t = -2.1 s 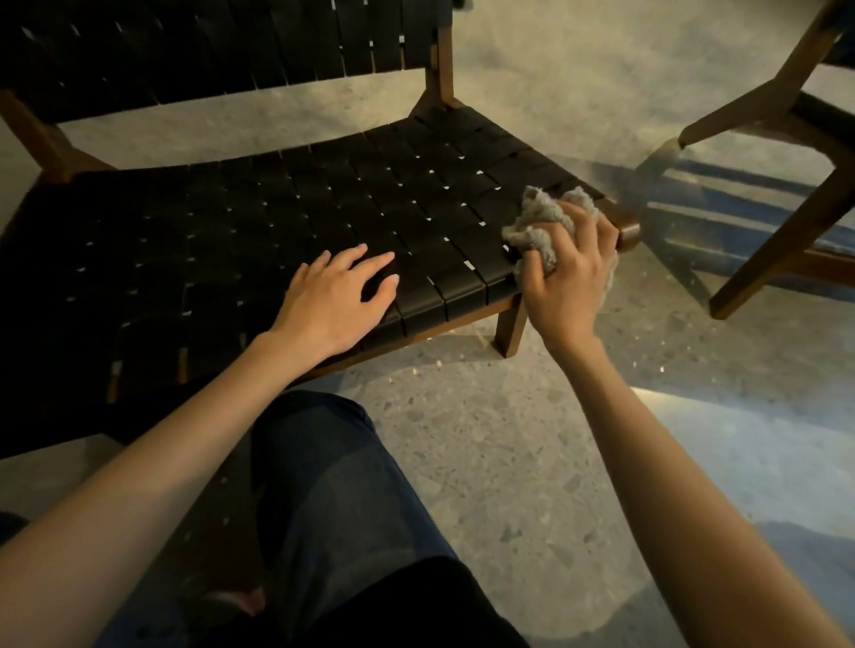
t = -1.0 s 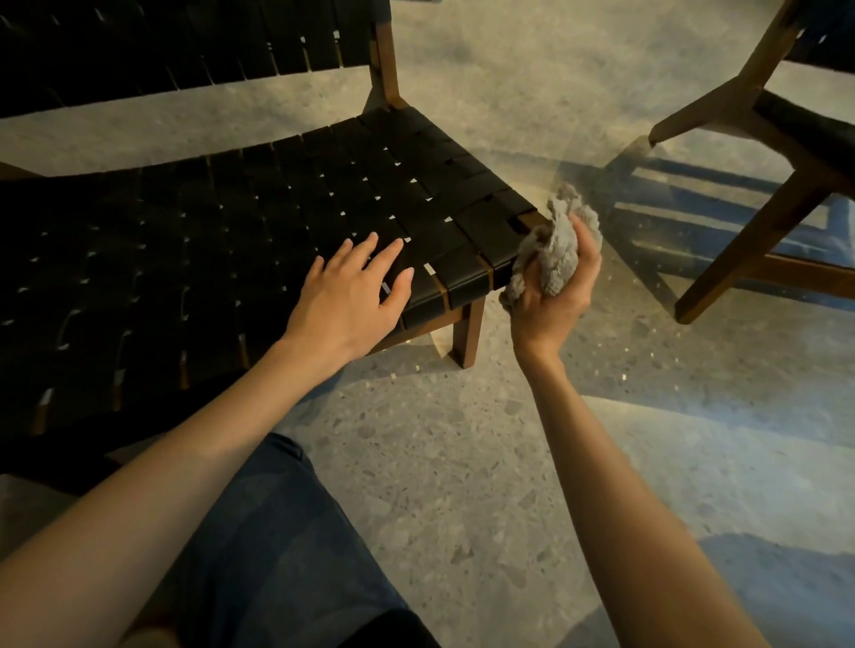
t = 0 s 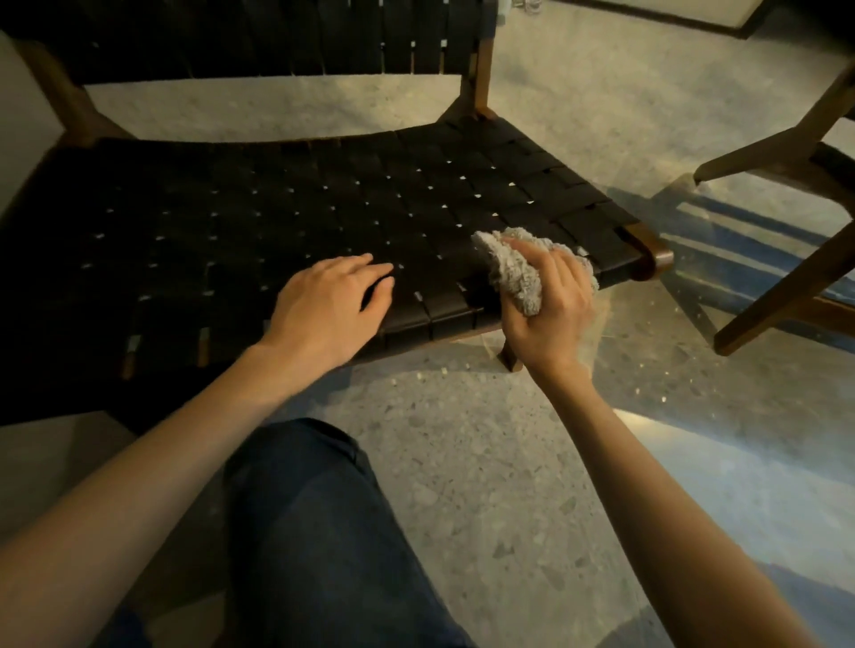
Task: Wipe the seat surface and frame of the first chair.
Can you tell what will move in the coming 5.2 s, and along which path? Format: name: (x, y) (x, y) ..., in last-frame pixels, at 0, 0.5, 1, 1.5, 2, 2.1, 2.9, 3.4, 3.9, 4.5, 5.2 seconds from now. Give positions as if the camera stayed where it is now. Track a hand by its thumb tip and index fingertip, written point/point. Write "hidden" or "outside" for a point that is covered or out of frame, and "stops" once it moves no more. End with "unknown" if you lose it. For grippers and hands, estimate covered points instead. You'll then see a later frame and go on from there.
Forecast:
gray cleaning cloth: (528, 267) (180, 339) outside outside (168, 512) (186, 507) (172, 505) (151, 478) (120, 499) (118, 408) (85, 393)
left hand: (390, 277)/(390, 256) (29, 331)/(58, 306) outside outside (131, 494)/(141, 449) (163, 509)/(166, 450) (162, 526)/(154, 476) (105, 483)/(100, 474) (93, 472)/(98, 452) (82, 391)/(71, 379) (68, 382)/(78, 361)
right hand: (506, 271)/(510, 241) (133, 359)/(147, 307) outside outside (167, 512)/(136, 485) (179, 488)/(172, 468) (189, 477)/(192, 460) (190, 454)/(213, 383) (133, 461)/(140, 450) (114, 395)/(122, 359) (85, 398)/(95, 365)

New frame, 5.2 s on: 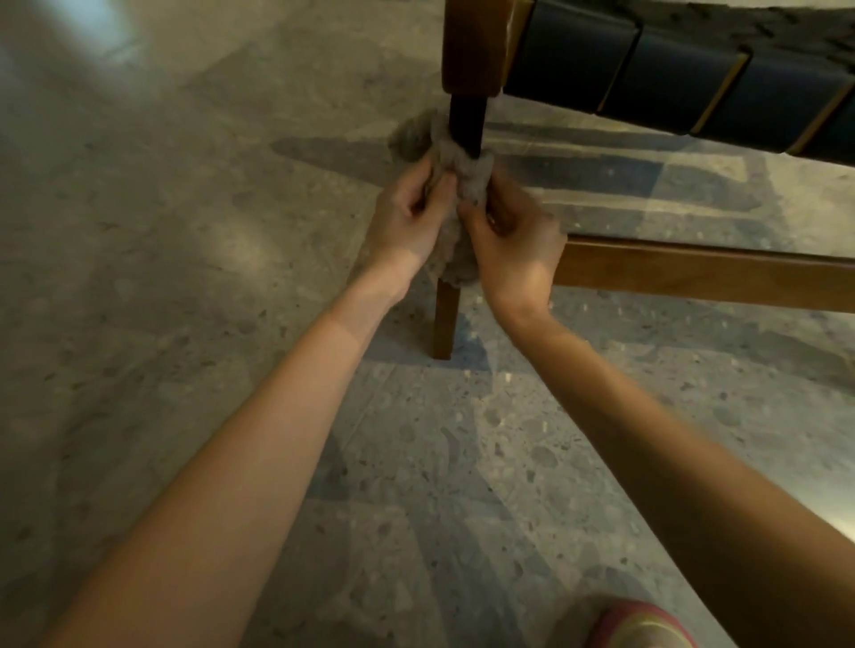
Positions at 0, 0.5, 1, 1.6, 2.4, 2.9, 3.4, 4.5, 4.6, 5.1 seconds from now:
gray cleaning cloth: (454, 200) (447, 305) (464, 300) (503, 233) (814, 262) outside outside outside outside outside
left hand: (448, 179)/(452, 168) (442, 297)/(445, 286) (452, 286)/(443, 284) (489, 259)/(503, 224) (804, 302)/(829, 273) outside outside outside outside outside
right hand: (468, 197)/(483, 166) (455, 319)/(467, 285) (485, 298)/(501, 271) (541, 266)/(558, 203) outside outside outside outside outside outside

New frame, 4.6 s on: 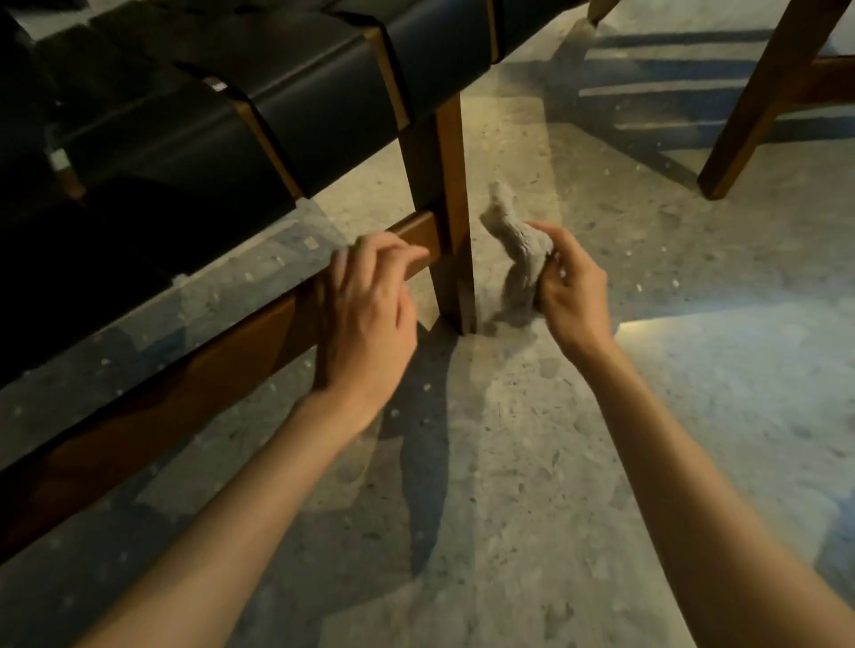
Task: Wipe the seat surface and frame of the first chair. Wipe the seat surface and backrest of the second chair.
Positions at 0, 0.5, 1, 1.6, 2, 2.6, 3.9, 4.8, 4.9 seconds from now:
gray cleaning cloth: (518, 261) (446, 268) (443, 306) (442, 315) (444, 270) (440, 278) (669, 366) hidden hidden
left hand: (400, 287)/(416, 244) (363, 266)/(371, 207) (361, 270)/(369, 209) (360, 277)/(370, 212) (358, 275)/(368, 212) (357, 279)/(367, 213) (584, 277)/(555, 241) unknown
right hand: (545, 255)/(524, 225) (432, 268)/(448, 214) (438, 292)/(450, 268) (440, 293)/(464, 254) (429, 261)/(474, 198) (429, 268)/(455, 227) (644, 247)/(704, 147) unknown

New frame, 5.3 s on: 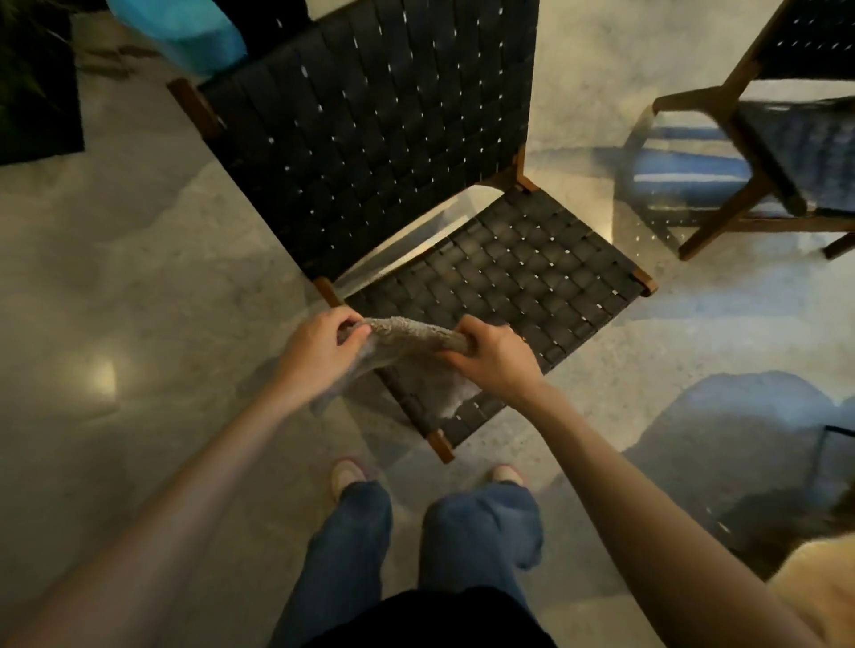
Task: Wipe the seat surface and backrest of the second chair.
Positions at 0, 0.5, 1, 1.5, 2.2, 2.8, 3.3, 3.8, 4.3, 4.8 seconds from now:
gray cleaning cloth: (407, 354) (334, 258) (304, 215) (270, 292) (361, 421) (416, 444) (437, 442) (397, 418) (386, 399) (395, 428)
left hand: (366, 323)/(365, 322) (321, 214)/(325, 216) (300, 184)/(309, 188) (283, 241)/(292, 283) (366, 362)/(390, 356) (383, 384)/(404, 385) (382, 385)/(403, 387) (380, 382)/(402, 384) (364, 360)/(386, 362) (369, 368)/(389, 372)
right hand: (441, 347)/(455, 344) (371, 244)/(382, 244) (327, 208)/(335, 212) (277, 284)/(293, 288) (367, 426)/(370, 438) (406, 414)/(425, 415) (444, 447)/(463, 453) (394, 404)/(419, 403) (385, 383)/(406, 395) (389, 409)/(412, 442)

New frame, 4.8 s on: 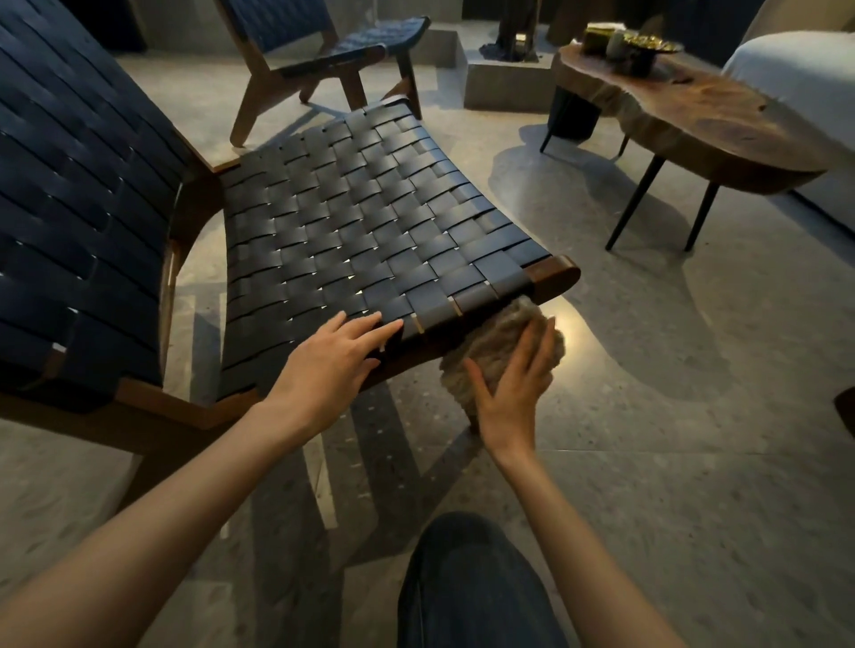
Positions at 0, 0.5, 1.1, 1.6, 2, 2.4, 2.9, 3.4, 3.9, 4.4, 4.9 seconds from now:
gray cleaning cloth: (501, 350) (470, 376) (472, 371) (481, 424) (470, 398) (458, 358) (389, 370) (391, 380) (394, 375) (267, 427) (151, 490)
left hand: (378, 353)/(400, 306) (374, 363)/(418, 309) (364, 370)/(417, 314) (363, 371)/(414, 315) (365, 367)/(414, 312) (372, 362)/(416, 313) (278, 400)/(302, 349) (381, 393)/(374, 365) (353, 394)/(351, 388) (210, 444)/(213, 448) (76, 471)/(78, 479)
right hand: (465, 355)/(533, 317) (504, 334)/(477, 342) (463, 361)/(482, 347) (455, 431)/(492, 416) (462, 383)/(464, 386) (424, 377)/(488, 329) (360, 393)/(381, 336) (420, 395)/(417, 341) (415, 377)/(406, 351) (294, 432)/(285, 419) (174, 477)/(162, 419)

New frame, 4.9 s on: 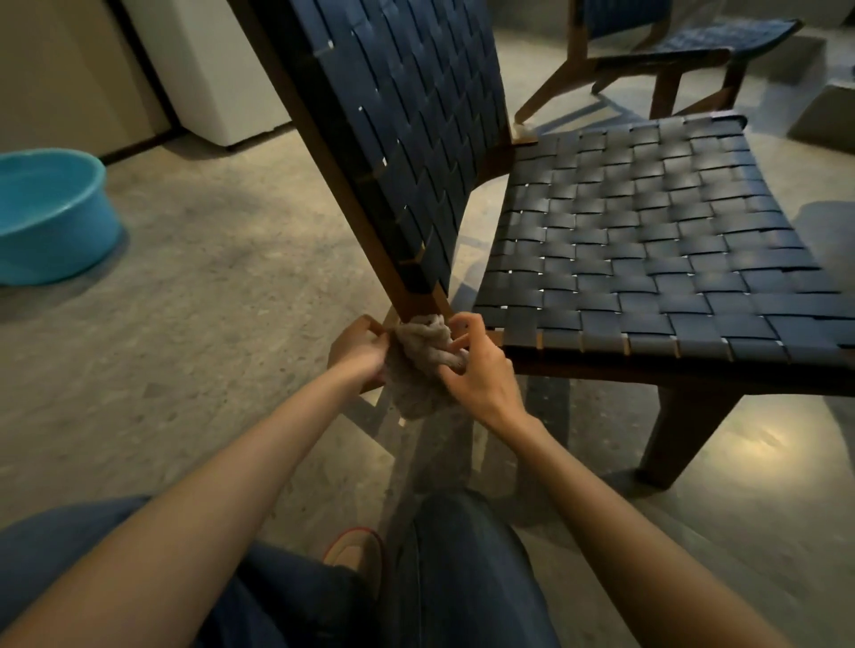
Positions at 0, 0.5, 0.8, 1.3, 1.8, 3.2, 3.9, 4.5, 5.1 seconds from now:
gray cleaning cloth: (419, 363) (398, 380) (353, 349) (367, 295) outside (392, 240) (435, 328) (421, 346) (415, 373)
left hand: (389, 327)/(386, 333) (353, 278)/(359, 283) (363, 246)/(364, 252) (330, 183)/(328, 191) outside (365, 230)/(371, 221) (407, 332)/(419, 334) (379, 332)/(386, 331) (389, 325)/(384, 324)
right hand: (436, 363)/(447, 321) (419, 371)/(417, 343) (367, 328)/(382, 300) (396, 271)/(391, 253) outside (400, 228)/(407, 175) (450, 332)/(456, 311) (429, 370)/(438, 341) (452, 382)/(451, 370)

